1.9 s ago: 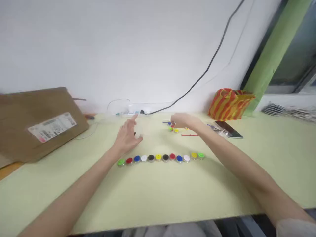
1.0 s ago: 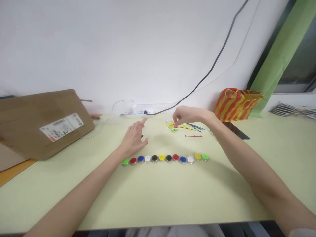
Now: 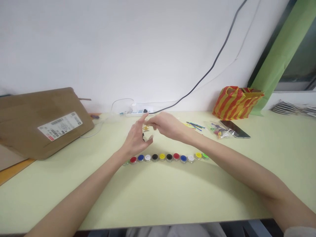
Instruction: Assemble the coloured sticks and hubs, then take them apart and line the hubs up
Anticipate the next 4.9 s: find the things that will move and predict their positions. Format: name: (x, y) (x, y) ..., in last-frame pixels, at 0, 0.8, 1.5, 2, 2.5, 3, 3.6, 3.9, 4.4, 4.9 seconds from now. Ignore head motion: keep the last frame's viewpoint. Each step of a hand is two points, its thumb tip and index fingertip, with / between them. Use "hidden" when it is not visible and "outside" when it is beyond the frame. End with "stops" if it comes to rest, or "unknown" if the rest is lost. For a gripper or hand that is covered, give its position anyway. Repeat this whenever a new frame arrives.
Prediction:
clear plastic zip bag: (148, 132) (144, 125) (151, 128) (153, 124) (152, 126) (151, 127) (150, 128) (152, 129) (153, 129) (152, 133)
yellow stick with hub: (146, 128) (141, 128) (145, 132) (144, 133) (143, 133) (143, 134) (143, 136) (146, 138) stops
green stick with hub: (174, 129) (174, 129) (174, 129) (174, 129) (171, 122) (168, 116) (154, 116) (155, 114) (159, 119) (155, 130)
left hand: (151, 136)/(149, 113) (148, 134)/(142, 113) (146, 141)/(152, 118) (145, 138)/(149, 118) (149, 137)/(149, 118) (148, 136)/(143, 115) (149, 139)/(148, 124) (150, 141)/(150, 125) (150, 140)/(150, 123) (154, 141)/(154, 124)
right hand: (157, 125)/(153, 131) (148, 120)/(149, 125) (167, 124)/(157, 131) (174, 115)/(166, 116) (175, 127)/(173, 129) (171, 115)/(170, 116) (158, 114)/(156, 116) (159, 112)/(156, 113) (164, 116)/(160, 119) (158, 127)/(153, 131)

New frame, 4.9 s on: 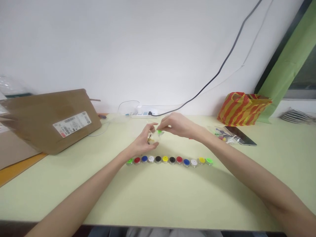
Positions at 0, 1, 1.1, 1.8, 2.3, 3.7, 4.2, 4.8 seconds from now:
clear plastic zip bag: (157, 135) (156, 135) (156, 135) (156, 130) (155, 123) (155, 127) stops
green stick with hub: (160, 132) (158, 134) (156, 138) (154, 137) (152, 131) (149, 131) stops
red stick with hub: (179, 130) (179, 130) (179, 130) (179, 130) (179, 130) (166, 117) (159, 125) (154, 126)
left hand: (158, 143)/(159, 126) (159, 144)/(161, 126) (160, 143)/(161, 126) (158, 141)/(156, 121) (161, 141)/(155, 117) (154, 138)/(150, 122) (156, 139)/(153, 122) (158, 138)/(151, 119)
right hand: (163, 129)/(158, 133) (162, 130)/(160, 133) (159, 132)/(158, 136) (164, 121)/(164, 126) (167, 108)/(157, 102) (168, 109)/(167, 113) (167, 121)/(167, 125) (161, 122)/(163, 127)

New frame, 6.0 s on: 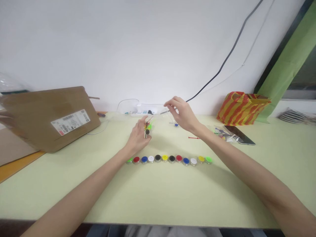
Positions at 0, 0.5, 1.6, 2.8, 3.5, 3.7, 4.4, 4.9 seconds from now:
clear plastic zip bag: (155, 123) (157, 125) (157, 127) (159, 126) (159, 126) (159, 129) (139, 112) (149, 121)
green stick with hub: (150, 127) (151, 128) (154, 127) (156, 127) (157, 129) (157, 132) (137, 122) (143, 130)
blue stick with hub: (176, 125) (176, 125) (166, 119) (158, 121) (156, 120) (154, 123) (144, 120) (150, 126)
left hand: (147, 136)/(148, 117) (147, 136)/(149, 119) (150, 136)/(152, 118) (153, 134)/(152, 118) (157, 135)/(152, 117) (157, 137)/(153, 119) (152, 127)/(142, 115) (155, 132)/(150, 120)
right hand: (169, 107)/(164, 109) (180, 127)/(179, 128) (172, 113)/(171, 113) (161, 116)/(166, 117) (160, 114)/(162, 116) (158, 122)/(157, 124) (180, 127)/(176, 119) (178, 127)/(175, 121)

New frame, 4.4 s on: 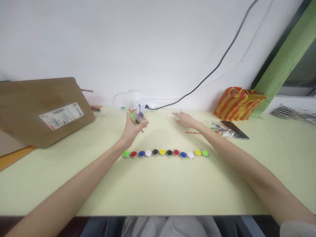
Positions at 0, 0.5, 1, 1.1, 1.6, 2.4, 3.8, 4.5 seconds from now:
clear plastic zip bag: (135, 107) (146, 115) (152, 118) (156, 121) (152, 120) hidden (155, 123) (150, 125)
green stick with hub: (133, 117) (140, 124) (143, 127) (145, 128) (143, 128) hidden (157, 126) (151, 131)
red stick with hub: hidden hidden hidden hidden hidden hidden (152, 129) (147, 132)
blue stick with hub: (141, 115) (147, 121) (145, 122) (147, 124) (144, 122) hidden (147, 124) (143, 130)
white stick with hub: hidden hidden (170, 115) (170, 103) (156, 115) (149, 118) (148, 124) (145, 128)
black stick with hub: hidden hidden hidden hidden hidden hidden (160, 131) (153, 135)
left hand: (149, 122)/(138, 110) (152, 126)/(146, 115) (151, 130)/(147, 118) (152, 132)/(148, 119) (151, 129)/(146, 114) unknown
right hand: (177, 122)/(173, 114) (175, 122)/(172, 117) (170, 112)/(170, 114) (171, 98)/(173, 99) (156, 114)/(160, 117) (155, 116)/(150, 122) (156, 112)/(154, 94) (158, 108)/(157, 114)

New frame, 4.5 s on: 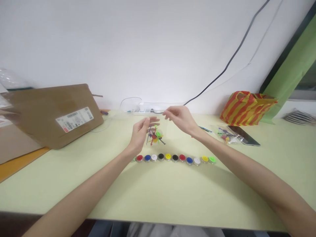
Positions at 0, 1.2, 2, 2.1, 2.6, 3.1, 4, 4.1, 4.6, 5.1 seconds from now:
clear plastic zip bag: (157, 129) (152, 133) (161, 129) (161, 129) (161, 132) (188, 119) (227, 128) (228, 128) (230, 128) (230, 128)
yellow stick with hub: (156, 139) (150, 144) (160, 138) (160, 138) (160, 140) (187, 126) hidden hidden hidden hidden
green stick with hub: (158, 134) (154, 135) (162, 132) (162, 131) (163, 134) (190, 120) hidden hidden hidden hidden
red stick with hub: (154, 136) (146, 140) (157, 135) (158, 135) (158, 137) (185, 124) hidden hidden hidden hidden
blue stick with hub: (150, 134) (143, 139) (152, 135) (153, 135) (153, 138) (180, 125) hidden hidden hidden hidden
white stick with hub: (152, 131) (148, 135) (154, 130) (154, 130) (154, 132) (181, 117) hidden hidden hidden hidden
black stick with hub: (160, 138) (155, 143) (165, 136) (165, 136) (165, 138) (192, 125) hidden hidden hidden hidden
left hand: (152, 117)/(158, 119) (147, 119)/(144, 121) (151, 115)/(147, 114) (152, 115)/(149, 114) (157, 121)/(157, 122) (156, 117)/(163, 120) (138, 120)/(140, 126) (140, 122)/(141, 125) (141, 131)/(145, 126) (148, 135)/(153, 127)
right hand: (165, 112)/(164, 117) (166, 115)/(163, 118) (161, 116)/(162, 123) (162, 116)/(163, 123) (163, 121)/(164, 127) (190, 107)/(190, 113) (227, 116)/(228, 113) (228, 114)/(227, 110) (208, 137)/(198, 132) (202, 139)/(198, 137)

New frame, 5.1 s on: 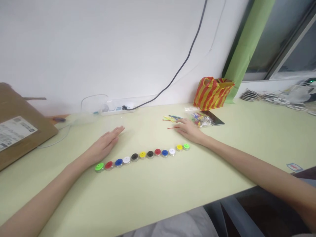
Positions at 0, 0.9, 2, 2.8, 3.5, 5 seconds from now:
round green hub: (186, 146) (186, 146) (184, 132) (149, 133) (140, 129) (143, 127)
left hand: (119, 138)/(125, 128) (120, 138)/(123, 127) (120, 138)/(121, 126) (149, 136)/(150, 131) (146, 134)/(140, 130) (145, 130)/(145, 129)
right hand: (177, 130)/(173, 129) (180, 129)/(178, 130) (184, 135)/(184, 134) (150, 133)/(151, 132) (171, 120)/(170, 120) (174, 115)/(173, 116)

